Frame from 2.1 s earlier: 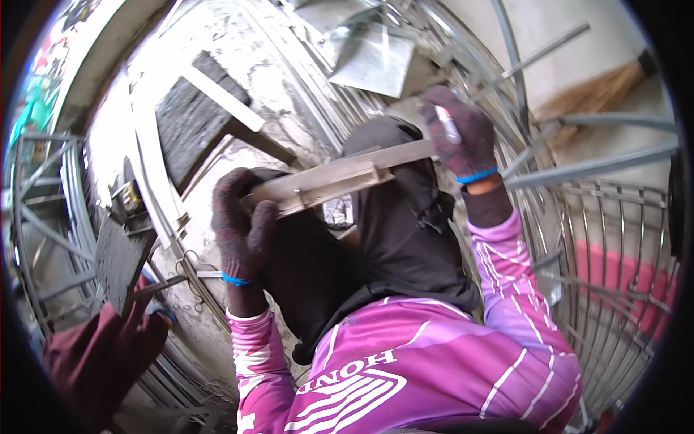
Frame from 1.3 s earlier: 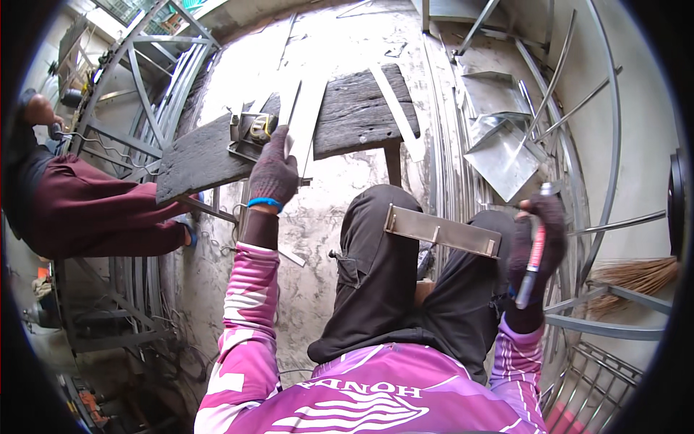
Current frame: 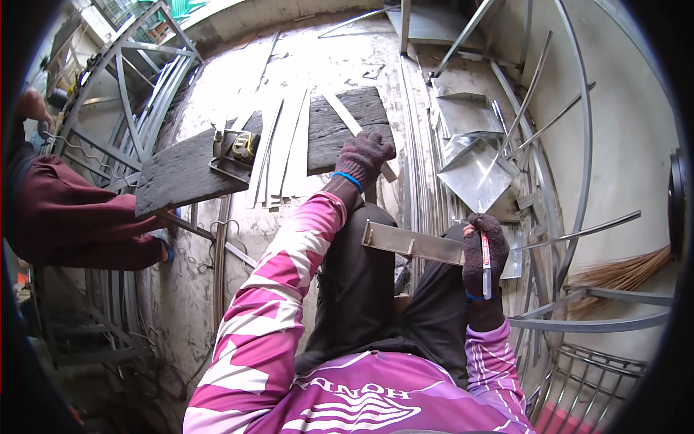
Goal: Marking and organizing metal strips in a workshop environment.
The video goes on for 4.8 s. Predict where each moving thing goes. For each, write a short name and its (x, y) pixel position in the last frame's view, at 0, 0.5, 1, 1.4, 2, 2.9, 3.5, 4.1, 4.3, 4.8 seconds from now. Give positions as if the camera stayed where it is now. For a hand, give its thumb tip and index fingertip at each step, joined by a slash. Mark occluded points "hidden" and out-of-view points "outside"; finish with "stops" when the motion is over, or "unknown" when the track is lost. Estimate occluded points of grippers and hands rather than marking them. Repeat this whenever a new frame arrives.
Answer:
metal marking jig with pins: (414, 243) (414, 243) (414, 243) (414, 243) (431, 242) (448, 239) (427, 232) stops
red and white marker pen: (486, 255) (547, 229) (555, 256) (514, 275) (507, 275) (548, 245) (563, 238) (513, 264) (508, 260) (557, 243)
flat metal strip: (351, 124) (487, 150) (534, 176) (441, 233) (437, 248) (474, 246) (446, 243) (447, 242) (447, 240) (450, 247)
left hand: (379, 160)/(385, 153) (514, 251)/(515, 232) (448, 258)/(474, 227) (382, 266)/(379, 192) (387, 256)/(386, 223) (389, 250)/(381, 226) stops
right hand: (469, 232)/(474, 221) (528, 199)/(515, 185) (542, 234)/(542, 215) (505, 256)/(501, 243) (498, 263)/(498, 241) (542, 240)/(531, 216) (569, 228)/(549, 199) (494, 241)/(497, 228) (484, 244)/(497, 225) (554, 231)/(548, 214)

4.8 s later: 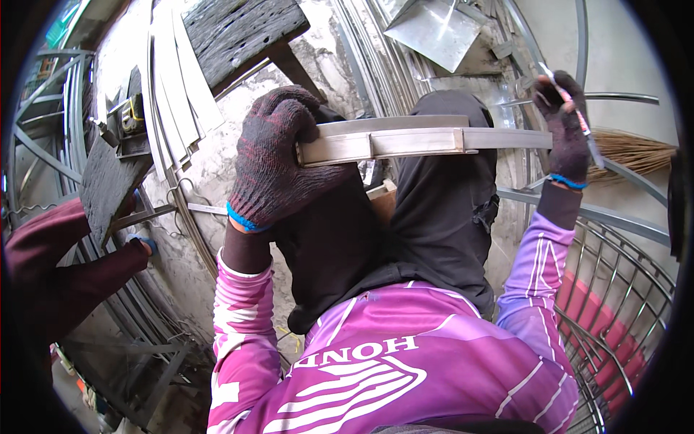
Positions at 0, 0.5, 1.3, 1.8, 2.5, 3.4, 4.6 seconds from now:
metal marking jig with pins: (385, 139) (381, 141) (332, 149) (315, 157) (310, 159) (371, 144) (373, 142)
red and white marker pen: (576, 115) (617, 129) (428, 126) (412, 131) (390, 144) (483, 115) (503, 129)
flat metal strip: (428, 141) (426, 141) (340, 149) (521, 140) (507, 140) (389, 145) (395, 144)
left hand: (340, 157)/(305, 136) (339, 157)/(304, 135) (343, 160)/(307, 133) (340, 162)/(312, 128) (346, 164)/(315, 114) (339, 162)/(307, 136) (340, 164)/(307, 137)
right hand: (574, 100)/(554, 73) (589, 89)/(579, 56) (371, 150)/(356, 112) (345, 164)/(329, 135) (341, 168)/(328, 139) (419, 143)/(410, 111) (441, 146)/(435, 123)

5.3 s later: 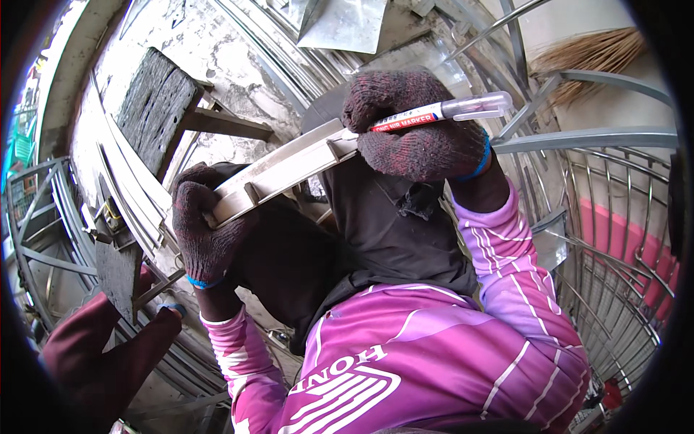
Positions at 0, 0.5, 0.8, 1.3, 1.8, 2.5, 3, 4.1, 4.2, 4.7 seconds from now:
metal marking jig with pins: (282, 169) (280, 170) (280, 169) (266, 177) (208, 242) (208, 242) (278, 175) (282, 176) (282, 175) (250, 198)
red and white marker pen: (428, 114) (421, 118) (452, 101) (496, 53) (636, 198) (417, 146) (452, 107) (460, 117) (518, 126) (296, 213)
flat metal strip: (331, 151) (323, 154) (345, 138) (370, 24) (166, 128) (138, 150) (327, 126) (335, 155) (337, 154) (263, 195)
left hand: (255, 210)/(216, 204) (255, 212)/(216, 204) (250, 210)/(215, 204) (223, 199)/(199, 173) (184, 198)/(168, 165) (215, 146)/(225, 93) (254, 226)/(187, 176) (250, 205)/(216, 196) (255, 203)/(219, 194) (253, 211)/(219, 203)
right hand: (368, 151)/(360, 130) (365, 157)/(354, 135) (382, 118)/(380, 102) (484, 21)/(484, 21) unknown

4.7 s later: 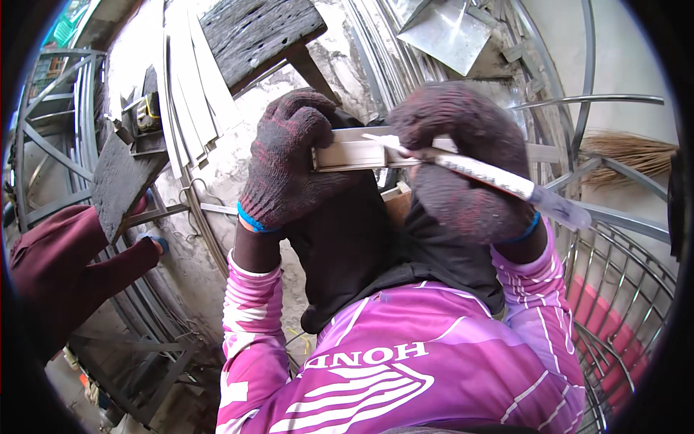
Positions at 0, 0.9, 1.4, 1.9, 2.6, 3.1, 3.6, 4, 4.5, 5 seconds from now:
metal marking jig with pins: (367, 150) (324, 159) (330, 157) (332, 157) (324, 161) (375, 150) (323, 160) (323, 160) (327, 161) (393, 149)
red and white marker pen: (493, 177) (406, 173) (432, 160) (441, 156) (402, 166) (492, 137) (412, 155) (402, 164) (423, 153) (509, 149)
flat metal strip: (374, 153) (507, 151) (508, 150) (532, 152) (514, 153) (380, 154) (521, 153) (516, 153) (529, 156) (409, 153)
left hand: (350, 165)/(325, 140) (357, 166)/(332, 131) (356, 167)/(327, 135) (362, 169)/(331, 136) (362, 168)/(340, 122) (357, 168)/(326, 141) (362, 170)/(327, 133) (362, 169)/(334, 127) (364, 169)/(333, 132) (357, 167)/(325, 139)
right hand: (418, 178)/(411, 140) (350, 184)/(345, 158) (361, 181)/(354, 153) (374, 173)/(368, 143) (353, 183)/(336, 153) (415, 152)/(411, 123) (356, 185)/(341, 154) (349, 186)/(332, 147) (362, 182)/(350, 158) (442, 172)/(444, 148)

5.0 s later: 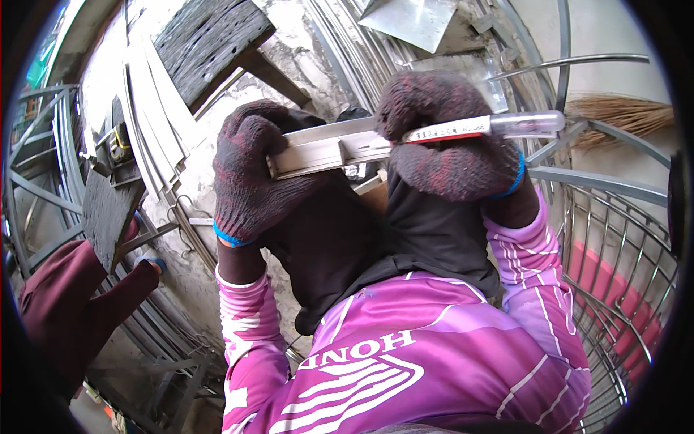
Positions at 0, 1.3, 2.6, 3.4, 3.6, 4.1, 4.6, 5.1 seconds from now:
metal marking jig with pins: (347, 145) (327, 149) (364, 148) (353, 162) (367, 193) stops
red and white marker pen: (472, 128) (430, 157) (532, 93) (568, 85) (554, 71) (529, 31) outside outside
flat metal strip: (369, 145) (494, 129) (387, 146) (453, 35) (408, 21) (365, 3) (300, 21) (229, 40)
left hand: (318, 167)/(280, 145) (316, 170)/(276, 148) (329, 171)/(292, 151) (318, 192)/(279, 163) outside/(370, 403) outside unknown
right hand: (399, 163)/(398, 137) (375, 172)/(367, 145) (493, 62)/(472, 54) (549, 57)/(545, 56) (523, 41)/(518, 43) (480, 3)/(475, 1) outside outside

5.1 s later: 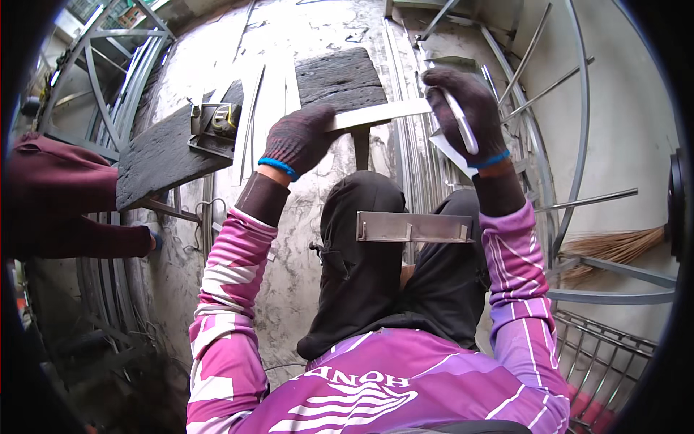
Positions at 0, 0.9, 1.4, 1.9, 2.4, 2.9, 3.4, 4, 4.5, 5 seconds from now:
metal marking jig with pins: (414, 228) (414, 228) (414, 228) (414, 228) (414, 228) (414, 228) (414, 228) (414, 228) (410, 228) (422, 198)
red and white marker pen: (459, 118) (516, 218) (454, 180) (518, 160) (488, 184) (479, 208) (492, 211) (475, 224) (380, 140) (323, 99)
left hand: (334, 132)/(325, 119) (413, 248)/(430, 214) (421, 213)/(411, 196) (422, 206)/(415, 196) (427, 210)/(427, 189) (425, 233)/(452, 197) (455, 236)/(459, 213) (469, 237)/(460, 227) (328, 98)/(322, 93) (231, 149)/(220, 152)
right hand: (435, 93)/(432, 79) (494, 196)/(498, 178) (454, 160)/(451, 143) (544, 140)/(491, 144) (504, 161)/(455, 181) (497, 200)/(428, 198) (538, 221)/(456, 173) (569, 189)/(539, 158) (446, 249)/(452, 215) (455, 219)/(461, 188)

